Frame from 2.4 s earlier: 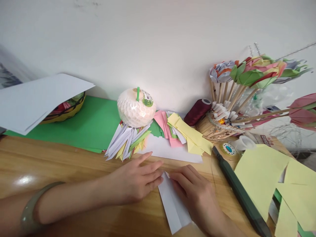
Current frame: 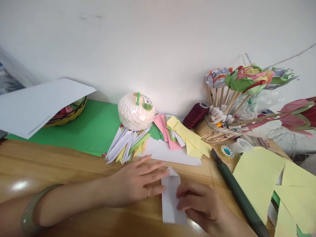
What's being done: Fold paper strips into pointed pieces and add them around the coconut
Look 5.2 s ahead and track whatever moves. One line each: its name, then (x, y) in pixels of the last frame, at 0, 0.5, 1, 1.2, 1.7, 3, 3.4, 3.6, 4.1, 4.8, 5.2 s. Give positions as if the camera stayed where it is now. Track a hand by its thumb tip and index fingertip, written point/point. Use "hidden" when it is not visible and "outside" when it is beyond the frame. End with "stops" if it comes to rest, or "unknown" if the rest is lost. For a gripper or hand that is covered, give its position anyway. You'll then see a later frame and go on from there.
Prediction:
white paper strip: (172, 196) (173, 170) (173, 166) (172, 165) (172, 165) (169, 174) (175, 197) (174, 197) (173, 198) (173, 201) (175, 201)
left hand: (156, 189)/(165, 187) (156, 186)/(164, 180) (159, 189)/(166, 182) (160, 188)/(166, 182) (160, 187)/(168, 180) (159, 182)/(164, 176) (158, 185)/(166, 180) (159, 185)/(166, 180) (159, 184)/(167, 180) (160, 187)/(166, 182) (160, 188)/(164, 183)
right hand: (186, 200)/(179, 212) (177, 185)/(170, 183) (175, 177)/(172, 181) (174, 174)/(174, 180) (175, 174)/(175, 181) (170, 195)/(162, 188) (178, 175)/(177, 179) (177, 174)/(173, 177) (180, 187)/(169, 178) (180, 189)/(169, 182) (187, 185)/(175, 179)

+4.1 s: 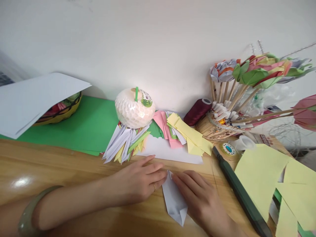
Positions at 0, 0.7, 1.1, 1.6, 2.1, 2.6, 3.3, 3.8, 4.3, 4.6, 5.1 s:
white paper strip: (174, 199) (174, 201) (176, 201) (175, 201) (169, 179) (168, 178) (169, 175) stops
left hand: (159, 184)/(167, 179) (160, 186)/(166, 181) (160, 187)/(164, 182) (160, 186)/(164, 180) (156, 188)/(157, 184) (154, 178)/(153, 185) (158, 177)/(156, 185) (156, 173)/(155, 183) (154, 174)/(154, 181) (154, 172)/(155, 180) (159, 177)/(156, 179)
right hand: (182, 188)/(170, 177) (181, 189)/(170, 181) (188, 185)/(176, 179) (186, 184)/(176, 180) (190, 184)/(183, 182) (184, 187)/(180, 185) (183, 182)/(180, 187) (182, 178)/(181, 186) (182, 178)/(180, 183) (183, 178)/(178, 184) (192, 185)/(174, 182)

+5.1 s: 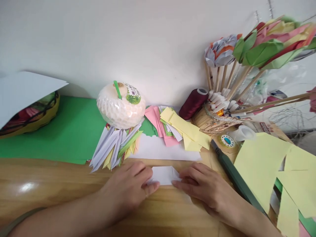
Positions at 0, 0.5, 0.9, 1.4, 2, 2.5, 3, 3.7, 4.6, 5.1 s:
white paper strip: (163, 175) (165, 184) (171, 206) (165, 175) (161, 175) (161, 175) (161, 176) (161, 174) stops
left hand: (154, 180)/(151, 181) (147, 184)/(149, 183) (151, 190)/(160, 185) (155, 198)/(162, 190) (150, 180)/(152, 177) (150, 178)/(153, 173) (152, 179)/(150, 178) (150, 172)/(150, 178) (147, 169)/(147, 176) (149, 169)/(148, 174)
right hand: (189, 186)/(171, 184) (190, 198)/(182, 212) (186, 179)/(176, 170) (176, 174)/(169, 164) (178, 182)/(169, 174) (179, 183)/(173, 184) (175, 184)/(169, 181) (174, 179)/(173, 186) (173, 174)/(176, 182) (173, 174)/(175, 182)

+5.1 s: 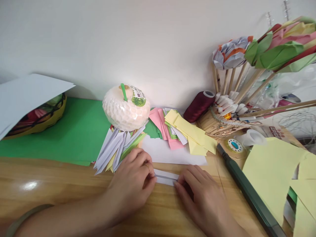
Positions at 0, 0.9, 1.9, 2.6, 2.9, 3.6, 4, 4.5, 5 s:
white paper strip: (165, 178) (167, 183) (164, 186) (160, 193) (165, 199) (170, 211) (177, 190) (166, 224) (107, 186)
left hand: (153, 173)/(152, 179) (157, 187)/(161, 186) (155, 183)/(154, 183) (163, 194)/(164, 206) (166, 198)/(166, 213) (164, 215)/(153, 208) (147, 199)/(154, 184) (142, 232)/(153, 214) (70, 206)/(92, 191)
right hand: (178, 179)/(181, 188) (180, 194)/(172, 185) (177, 180)/(177, 183) (173, 198)/(172, 202) (175, 199)/(173, 206) (185, 215)/(185, 218) (199, 196)/(192, 197) (194, 231)/(179, 224) (202, 195)/(205, 206)

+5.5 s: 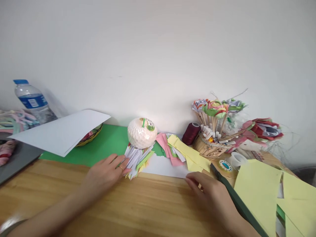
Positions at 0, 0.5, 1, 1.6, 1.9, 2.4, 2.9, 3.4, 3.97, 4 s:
pink paper strip: hidden (169, 149) (170, 149) (172, 193) stops
left hand: (129, 166)/(128, 161) (139, 180)/(140, 181) (154, 199)/(152, 199) (157, 191)/(157, 191) (156, 193)/(157, 196) (155, 187)/(154, 195) (154, 187)/(155, 193) (152, 188)/(153, 193) (154, 186)/(155, 193) (155, 185)/(155, 193)
right hand: (188, 178)/(187, 181) (181, 161)/(179, 165) (186, 160)/(184, 165) (191, 199)/(185, 198) (188, 198)/(185, 200) (187, 193)/(188, 199) (186, 190)/(188, 198) (186, 189)/(190, 200) stops

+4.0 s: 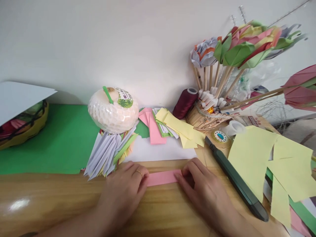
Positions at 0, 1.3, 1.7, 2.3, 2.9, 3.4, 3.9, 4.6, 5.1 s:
pink paper strip: (163, 178) (165, 180) (163, 180) (160, 185) (165, 184) (159, 168) (163, 167) (160, 162) (159, 160)
left hand: (142, 174)/(143, 181) (147, 188)/(158, 182) (130, 190)/(143, 185) (133, 186)/(145, 183) (162, 189)/(165, 188) (149, 165)/(157, 168) (149, 184)/(150, 180) (146, 191)/(144, 192) (149, 186)/(156, 178)
right hand: (180, 172)/(186, 180) (189, 197)/(174, 188) (194, 194)/(179, 189) (185, 187)/(178, 172) (186, 197)/(176, 193) (170, 188)/(161, 183) (164, 182)/(161, 181) (161, 173)/(161, 180) (161, 173)/(160, 181)

